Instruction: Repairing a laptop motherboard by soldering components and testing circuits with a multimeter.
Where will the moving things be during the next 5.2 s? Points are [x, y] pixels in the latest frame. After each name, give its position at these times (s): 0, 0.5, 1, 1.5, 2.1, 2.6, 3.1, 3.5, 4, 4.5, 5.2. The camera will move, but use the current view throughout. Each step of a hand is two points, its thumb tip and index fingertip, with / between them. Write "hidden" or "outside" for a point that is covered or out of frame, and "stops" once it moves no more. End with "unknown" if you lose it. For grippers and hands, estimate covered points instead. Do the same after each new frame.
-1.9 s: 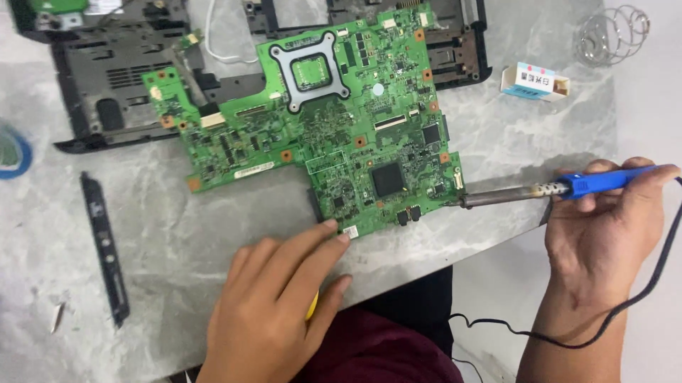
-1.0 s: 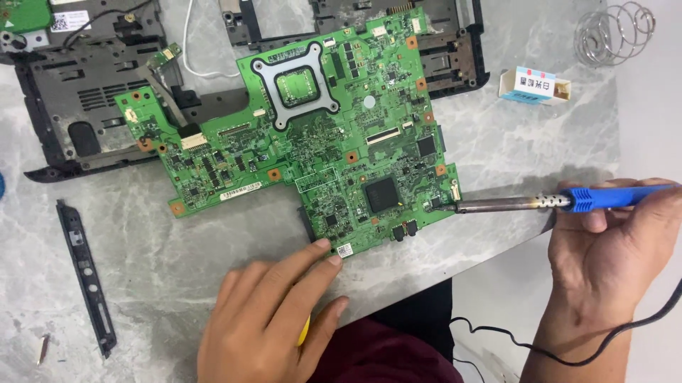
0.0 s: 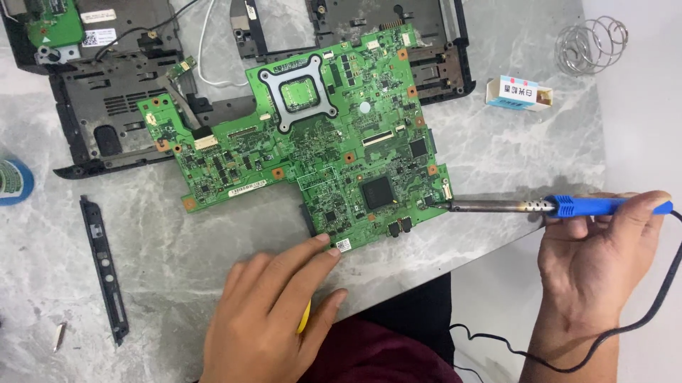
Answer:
blue-handled soldering iron: [561, 206] [564, 206] outside outside outside outside outside outside outside outside outside
yellow solder wire spool: [304, 317] [305, 316] [301, 312] [298, 304] [299, 303] [297, 302] [298, 301] [298, 302] [296, 302] [292, 293] [300, 306]
right hand: [664, 197]/[614, 215] [672, 198]/[617, 218] outside outside outside outside outside outside outside outside outside

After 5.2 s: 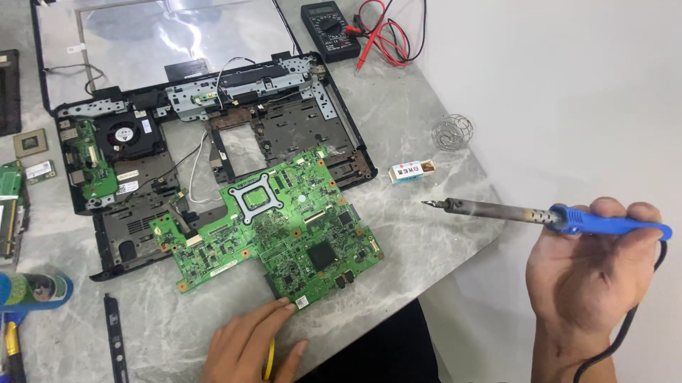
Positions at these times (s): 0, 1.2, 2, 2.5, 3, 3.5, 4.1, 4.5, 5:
blue-handled soldering iron: [561, 218] [565, 189] [520, 151] [511, 146] [508, 144] [531, 149] [537, 183] [497, 207] [444, 229]
yellow solder wire spool: [270, 359] [271, 361] [271, 361] [271, 360] [271, 358] [270, 359] [266, 355] [264, 364] [253, 372]
left hand: [304, 341]/[294, 306] [305, 345]/[295, 308] [304, 342]/[293, 307] [304, 343]/[289, 306] [303, 343]/[289, 306] [303, 343]/[289, 305] [284, 337]/[280, 305] [280, 346]/[285, 340] [264, 356]/[267, 358]
right hand: [652, 231]/[635, 213] [646, 197]/[646, 202] [563, 128]/[581, 132] [548, 122]/[567, 125] [541, 122]/[561, 122] [586, 126]/[600, 132] [622, 167]/[608, 174] [569, 189]/[549, 199] [496, 218]/[487, 233]

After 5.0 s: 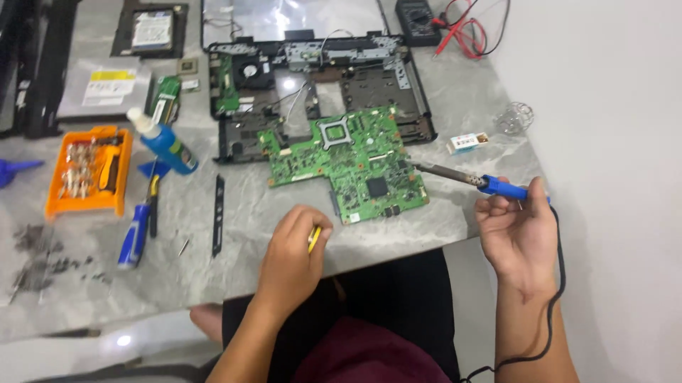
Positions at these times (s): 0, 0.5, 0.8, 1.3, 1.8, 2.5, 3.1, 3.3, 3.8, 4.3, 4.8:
blue-handled soldering iron: [487, 184] [483, 205] [472, 208] [467, 203] [465, 203] [459, 204] [455, 203] [458, 202] [482, 186] [477, 185] [477, 155]
yellow solder wire spool: [314, 238] [310, 237] [311, 237] [308, 238] [307, 239] [306, 238] [304, 237] [302, 229] [318, 217] stops
left hand: [324, 230]/[326, 232] [324, 229]/[324, 228] [325, 227]/[324, 230] [321, 230]/[323, 231] [323, 230]/[323, 227] [322, 229]/[323, 227] [320, 228]/[321, 227] [320, 221]/[319, 220] [330, 207]/[334, 208] [328, 209]/[328, 210] [327, 212]/[328, 214]
right hand: [537, 179]/[526, 190] [536, 196]/[521, 212] [524, 200]/[509, 217] [518, 198]/[506, 214] [520, 197]/[503, 217] [512, 196]/[506, 215] [504, 192]/[495, 206] [510, 188]/[499, 202] [548, 170]/[546, 172] [536, 180]/[544, 161] [537, 126]/[536, 120]

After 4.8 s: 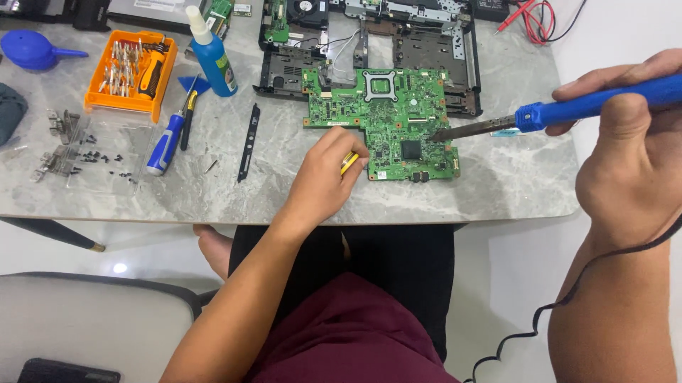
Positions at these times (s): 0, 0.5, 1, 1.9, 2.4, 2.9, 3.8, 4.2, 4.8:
blue-handled soldering iron: [546, 114] [487, 137] [471, 140] [470, 145] [482, 160] [478, 163] stops
left hand: [363, 158]/[364, 160] [360, 165]/[368, 160] [368, 166]/[368, 154] [370, 174]/[372, 140] [371, 172]/[375, 138] stops
right hand: [628, 84]/[624, 83] [530, 117]/[545, 108] [509, 117]/[525, 113] [510, 129]/[525, 123] [537, 146]/[540, 146] [540, 150]/[530, 156] [533, 152]/[525, 163] stops

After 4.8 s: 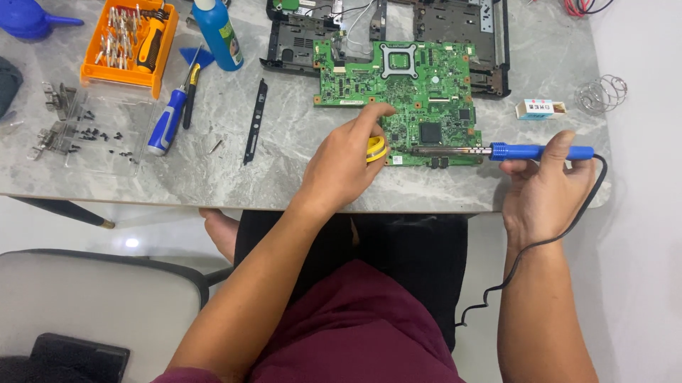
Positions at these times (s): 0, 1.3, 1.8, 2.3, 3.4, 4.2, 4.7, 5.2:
blue-handled soldering iron: [500, 151] [501, 152] [500, 156] [497, 159] [488, 157] stops
right hand: [571, 133]/[560, 152] [573, 137]/[560, 154] [570, 147]/[553, 153] [568, 149]/[555, 155] [552, 149]/[538, 155] stops

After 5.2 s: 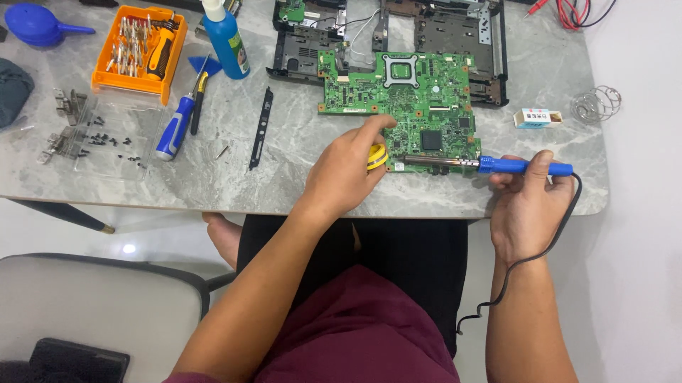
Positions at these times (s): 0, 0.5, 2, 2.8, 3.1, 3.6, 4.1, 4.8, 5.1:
blue-handled soldering iron: [487, 164] [487, 164] [493, 169] [498, 173] [500, 183] [492, 188] [494, 188] stops
yellow solder wire spool: [376, 156] [377, 156] [379, 161] [373, 157] [362, 145] [352, 136] stops
left hand: [384, 171]/[392, 126] [384, 170]/[393, 126] [378, 172]/[398, 130] [375, 168]/[387, 123] [368, 151]/[374, 111] [368, 135]/[349, 112] [366, 132]/[352, 118] [365, 132]/[357, 122] [365, 133]/[357, 123]
right hand: [549, 154]/[540, 165] [552, 152]/[542, 165] [562, 162]/[551, 176] [567, 167]/[552, 176] [570, 178]/[543, 183] [557, 181]/[535, 192] [560, 184]/[541, 194] [557, 181]/[543, 195] [561, 178]/[543, 192]

